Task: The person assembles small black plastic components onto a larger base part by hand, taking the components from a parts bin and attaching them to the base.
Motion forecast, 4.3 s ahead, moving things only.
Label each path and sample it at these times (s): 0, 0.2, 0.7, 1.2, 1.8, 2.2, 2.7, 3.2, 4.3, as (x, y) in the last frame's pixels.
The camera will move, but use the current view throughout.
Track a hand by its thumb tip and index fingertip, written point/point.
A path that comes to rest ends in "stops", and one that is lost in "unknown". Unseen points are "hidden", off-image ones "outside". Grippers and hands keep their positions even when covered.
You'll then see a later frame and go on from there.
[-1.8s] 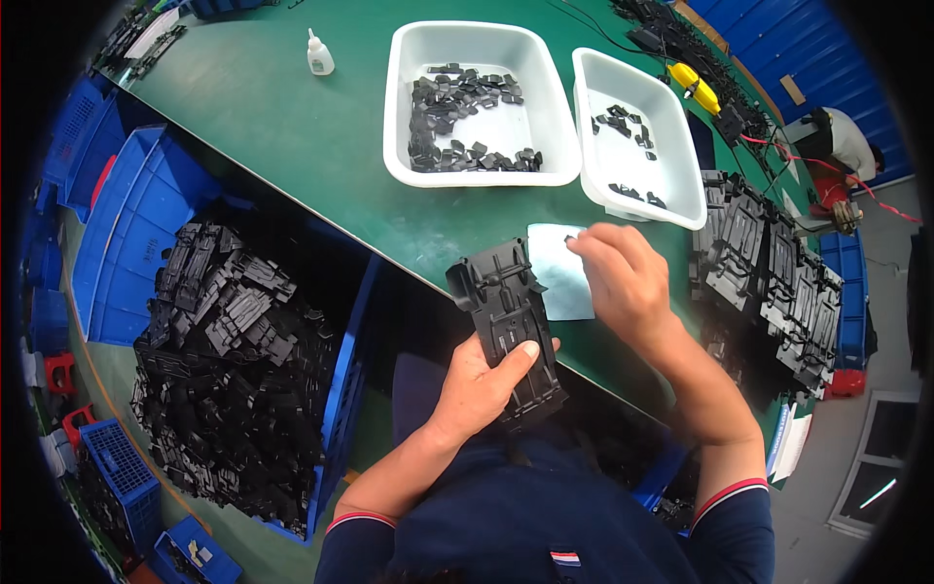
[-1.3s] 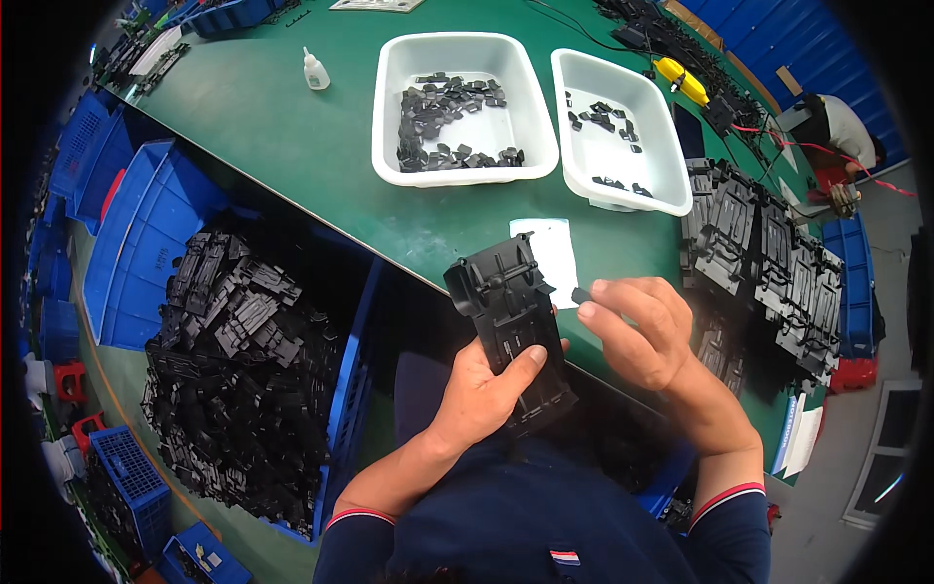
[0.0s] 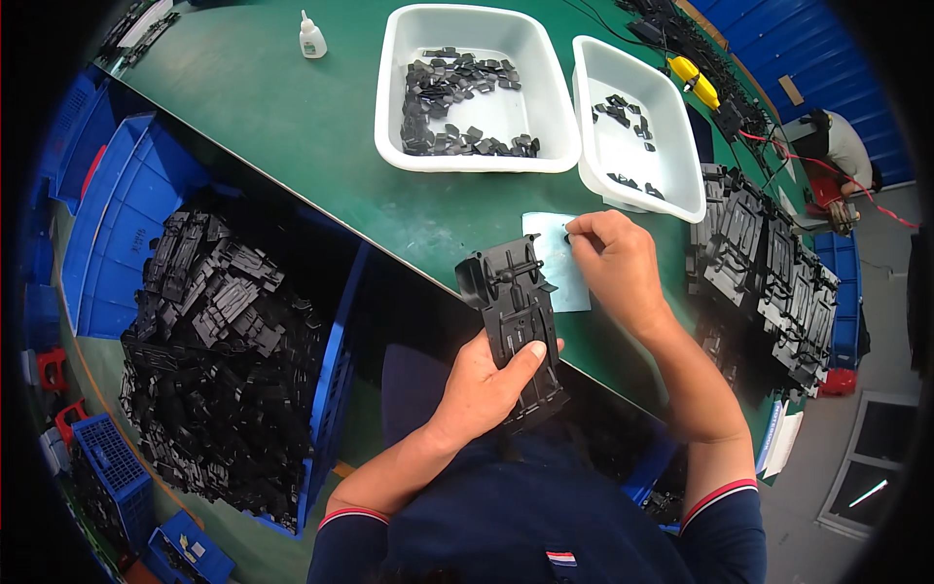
black plastic toy car chassis: (517, 330) (518, 330) (526, 336) (553, 329) (551, 323) (556, 326) (557, 326) (511, 357) (468, 340)
small black plastic tab: (568, 237) (560, 232) (598, 299) (587, 351) (556, 369) (554, 375) (551, 372) hidden hidden
left hand: (539, 348)/(543, 316) (540, 347)/(545, 316) (551, 353)/(556, 329) (577, 374)/(579, 346) (565, 384)/(570, 352) (561, 386)/(564, 352) (557, 383)/(566, 350) (534, 363)/(545, 327) (477, 332)/(485, 290)
right hand: (581, 238)/(578, 229) (574, 235)/(570, 224) (612, 317)/(611, 305) (598, 363)/(600, 361) (575, 379)/(568, 377) (577, 385)/(569, 380) (570, 391)/(566, 377) (572, 204)/(573, 180) (509, 131)/(516, 113)

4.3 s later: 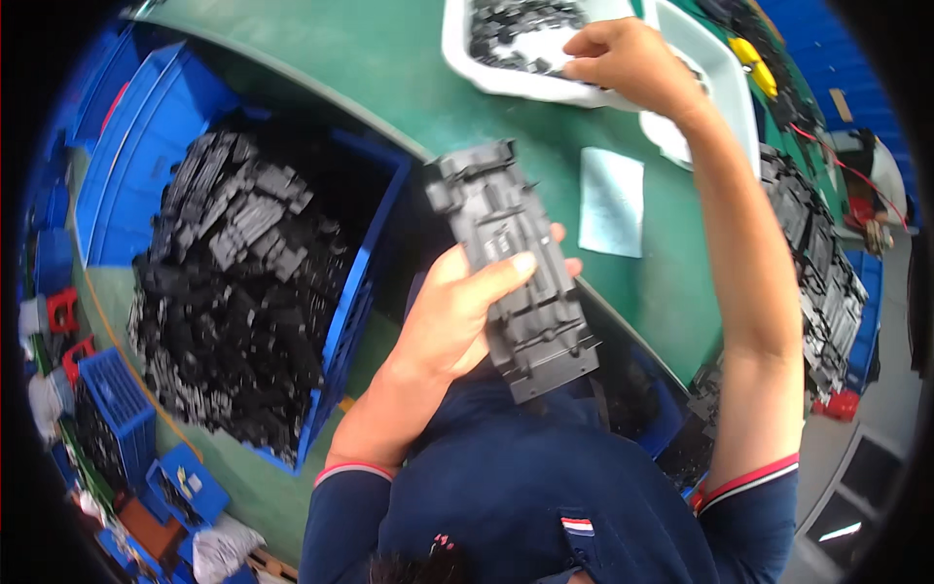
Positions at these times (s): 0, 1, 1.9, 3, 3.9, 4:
black plastic toy car chassis: (514, 267) (763, 417) (732, 404) hidden hidden hidden
black plastic toy car chassis: hidden hidden hidden (228, 328) (184, 342) (189, 334)
left hand: (527, 258)/(536, 218) (739, 414)/(741, 355) (648, 357)/(647, 310) (253, 341)/(242, 338) (180, 358)/(174, 352) (182, 354)/(175, 348)
right hand: (573, 66)/(579, 52) (753, 443)/(788, 424) (735, 411)/(760, 397) (697, 99)/(690, 90) (707, 125)/(702, 115) (706, 125)/(702, 115)

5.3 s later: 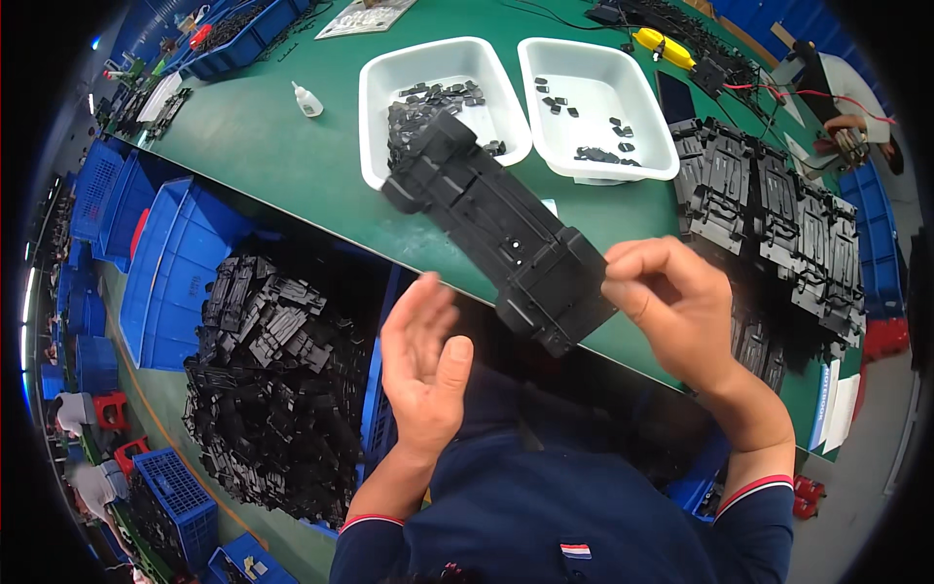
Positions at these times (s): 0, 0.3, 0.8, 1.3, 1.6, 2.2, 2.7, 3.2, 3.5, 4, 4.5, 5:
black plastic toy car chassis: (499, 234) (448, 286) (429, 289) (465, 293) (477, 290) (478, 289) (480, 289) (479, 290) (480, 289) (467, 286) (450, 287) (442, 291)
small black plastic tab: hidden hidden (585, 251) (572, 237) (560, 227) (548, 222) (542, 210) (539, 226) (531, 226) (574, 264) (590, 328) (579, 329)
left hand: (465, 337)/(423, 284) (458, 282)/(478, 256) (453, 300)/(461, 267) (494, 312)/(506, 287) (504, 307)/(515, 283) (505, 304)/(515, 282) (504, 300)/(515, 280) (504, 299)/(512, 278) (504, 296)/(514, 278) (493, 298)/(505, 275) (474, 302)/(487, 265) (488, 316)/(499, 277)
right hand: (604, 297)/(606, 278) (551, 401)/(543, 389) (596, 244)/(591, 239) (579, 237)/(580, 234) (566, 226)/(568, 223) (556, 218)/(556, 209) (556, 210)/(556, 205) (557, 226)/(553, 219) (549, 224)/(544, 216) (591, 273)/(583, 266) (606, 339)/(598, 333) (594, 341)/(590, 332)

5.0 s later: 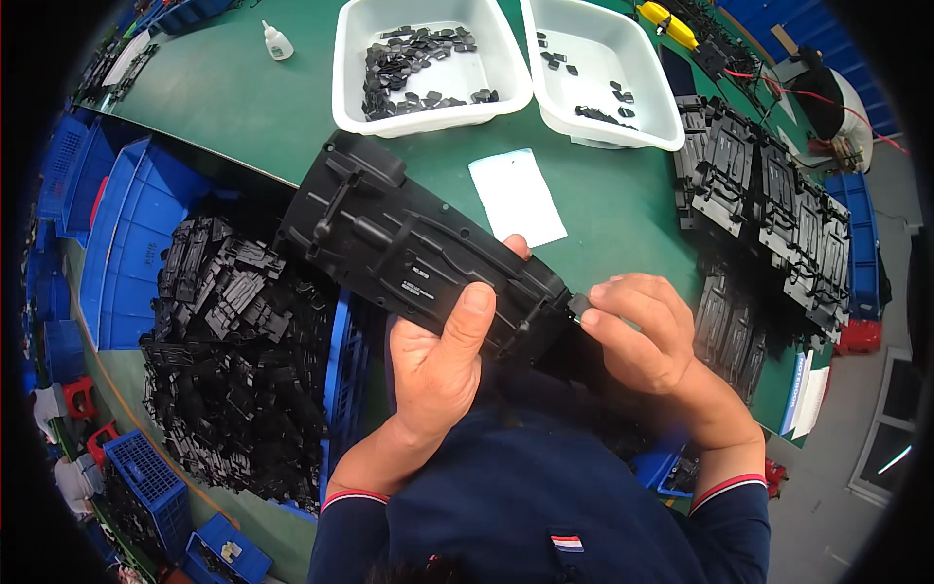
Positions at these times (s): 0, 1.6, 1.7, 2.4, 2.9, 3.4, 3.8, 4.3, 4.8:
black plastic toy car chassis: (426, 255) (401, 257) (399, 257) (400, 257) (443, 259) (468, 250) (471, 250) (468, 251) (434, 234)
small black plastic tab: hidden hidden hidden (607, 105) (614, 123) (526, 180) (519, 180) (539, 167) (574, 299)
left hand: (481, 288)/(494, 241) (437, 280)/(437, 242) (436, 277)/(436, 241) (437, 278)/(438, 246) (474, 281)/(481, 250) (494, 267)/(501, 240) (498, 267)/(505, 243) (500, 268)/(505, 242) (476, 246)/(475, 206)
right hand: (593, 317)/(593, 309) (640, 137)/(637, 122) (638, 121)/(636, 109) (615, 106)/(612, 99) (624, 129)/(617, 121) (539, 179)/(532, 171) (531, 178)/(524, 169) (565, 177)/(554, 163) (597, 308)/(587, 302)

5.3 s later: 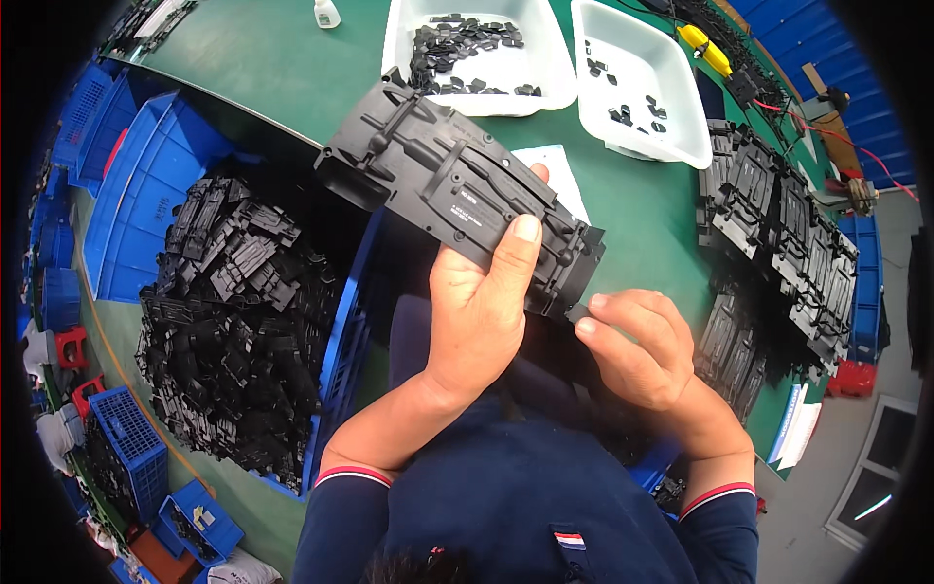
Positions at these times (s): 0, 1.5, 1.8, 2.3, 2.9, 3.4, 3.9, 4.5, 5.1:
black plastic toy car chassis: (467, 194) (482, 194) (481, 195) (480, 196) (482, 199) (479, 206) (442, 249) (425, 251) (485, 247)
left hand: (526, 221)/(531, 176) (549, 234)/(548, 184) (549, 234)/(548, 182) (553, 237)/(549, 188) (548, 238)/(543, 187) (539, 235)/(538, 192) (474, 268)/(484, 241) (458, 274)/(473, 253) (518, 275)/(531, 257)
right hand: (595, 334)/(587, 320) (580, 341)/(574, 318) (582, 340)/(576, 318) (578, 336)/(569, 315) (587, 340)/(574, 313) (583, 318)/(566, 313) (574, 115)/(574, 99) (499, 85)/(496, 82) (606, 170)/(596, 164)

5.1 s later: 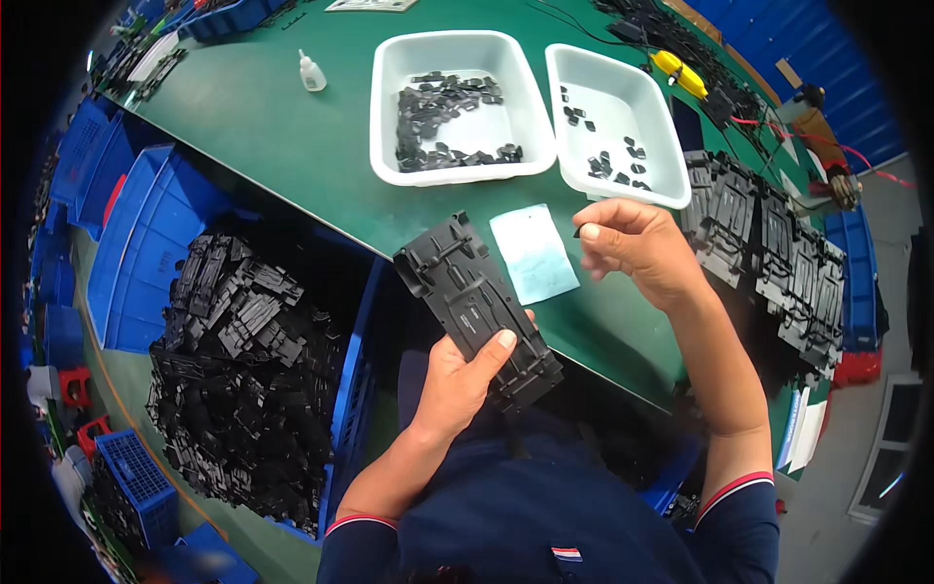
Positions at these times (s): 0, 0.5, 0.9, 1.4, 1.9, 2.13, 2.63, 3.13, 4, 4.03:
black plastic toy car chassis: (479, 311) (487, 305) (488, 303) (493, 302) (517, 303) (535, 311) (552, 319) (550, 318) (465, 325) (462, 326)
small black plastic tab: (578, 232) (570, 251) (550, 248) (535, 229) (577, 278) (589, 292) (599, 300) (595, 296) hidden hidden
left hand: (511, 335)/(522, 316) (517, 327)/(519, 300) (518, 321)/(528, 311) (521, 320)/(531, 315) (552, 350)/(551, 359) (569, 363)/(563, 378) (581, 371)/(575, 371) (579, 369)/(573, 367) (485, 338)/(504, 316) (482, 337)/(502, 315)
right hand: (586, 230)/(576, 223) (575, 256)/(565, 247) (559, 249)/(554, 242) (549, 232)/(542, 223) (591, 292)/(585, 284) (600, 308)/(599, 299) (610, 313)/(612, 308) (605, 316)/(603, 310) (499, 164)/(501, 147) (500, 169)/(503, 154)

